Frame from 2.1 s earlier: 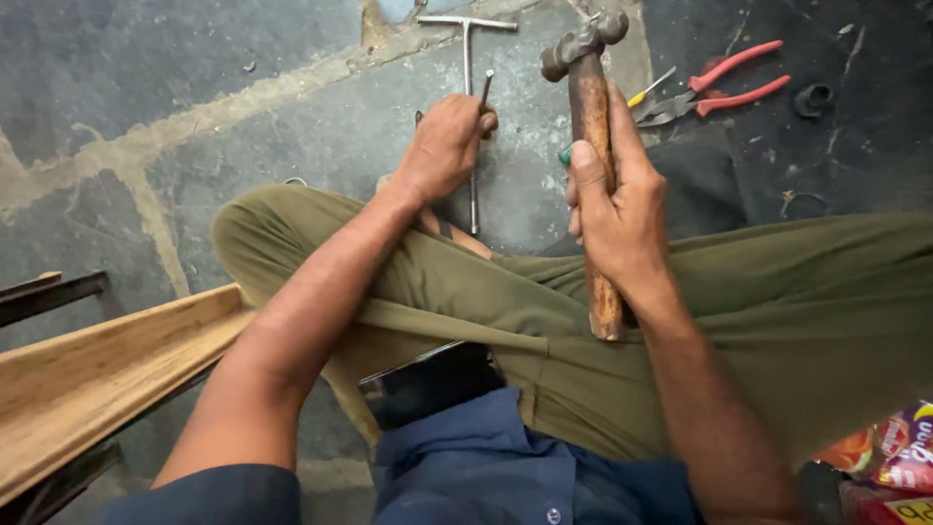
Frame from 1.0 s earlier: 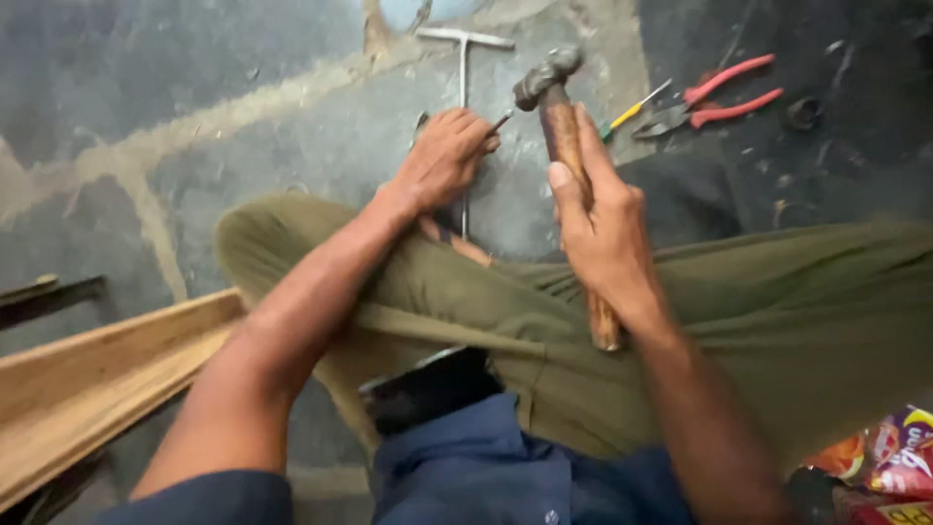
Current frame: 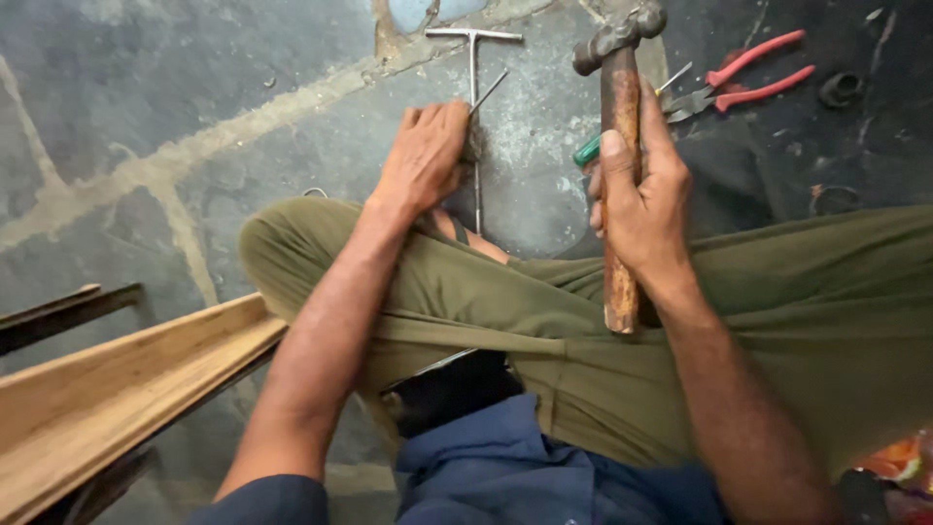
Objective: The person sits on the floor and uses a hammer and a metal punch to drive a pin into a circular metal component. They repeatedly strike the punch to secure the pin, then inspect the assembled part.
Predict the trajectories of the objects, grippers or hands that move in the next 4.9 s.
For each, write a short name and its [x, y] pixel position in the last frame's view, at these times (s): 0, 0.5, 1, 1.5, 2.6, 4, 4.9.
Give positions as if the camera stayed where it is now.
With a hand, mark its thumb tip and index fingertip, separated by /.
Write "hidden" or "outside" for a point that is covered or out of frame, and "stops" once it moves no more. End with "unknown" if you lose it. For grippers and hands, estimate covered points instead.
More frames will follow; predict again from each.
ball-peen hammer with wooden handle: [621, 153] [628, 139] [616, 139] [622, 134] [582, 151] [464, 132] [464, 132]
thin metal punch rod: [483, 98] [488, 78] [502, 82] [470, 72] [524, 122] [601, 116] [508, 197]
cylindrical metal housing: [469, 143] [479, 139] [500, 135] [521, 135] hidden [472, 133] [494, 156]
left hand: [451, 164]/[459, 125] [484, 103]/[489, 101] [507, 101]/[522, 87] [521, 96]/[517, 96] [512, 142]/[501, 138] [435, 100]/[497, 120] [464, 121]/[508, 134]
right hand: [606, 136]/[631, 75] [608, 131]/[635, 71] [592, 126]/[621, 85] [599, 128]/[634, 89] [558, 159]/[586, 86] [643, 106]/[616, 110] [469, 194]/[463, 180]

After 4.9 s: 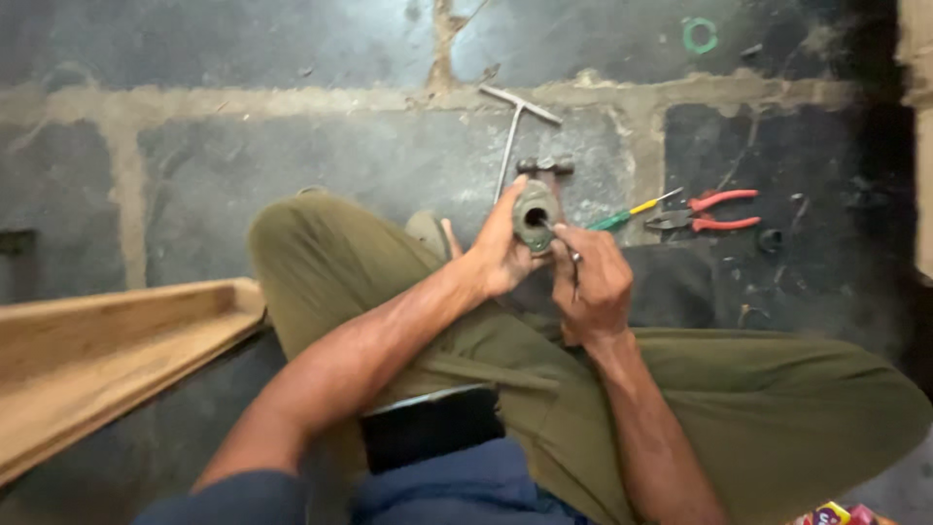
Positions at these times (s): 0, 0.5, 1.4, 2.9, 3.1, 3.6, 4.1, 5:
ball-peen hammer with wooden handle: [548, 187] [548, 187] [548, 187] [625, 195] [625, 199] [635, 188] [635, 188] [623, 204]
thin metal punch rod: [570, 255] [554, 245] [620, 178] stops
cylindrical metal housing: [535, 213] [539, 195] [542, 174] [473, 170] stops
copper coil spool: hidden hidden hidden [538, 174] [539, 172] [590, 204] [568, 203] [547, 165]
left hand: [521, 176]/[555, 199] [514, 164]/[559, 192] [571, 200]/[534, 149] [526, 196]/[555, 162] [544, 180]/[551, 148] [577, 204]/[585, 182] [571, 158]/[564, 195] [532, 118]/[550, 169]
right hand: [561, 245]/[564, 232] [560, 264]/[564, 251] [556, 251]/[590, 228] [594, 226]/[635, 209] [591, 232]/[638, 206] [579, 228]/[614, 182] [557, 221]/[593, 186] [583, 226]/[642, 186]

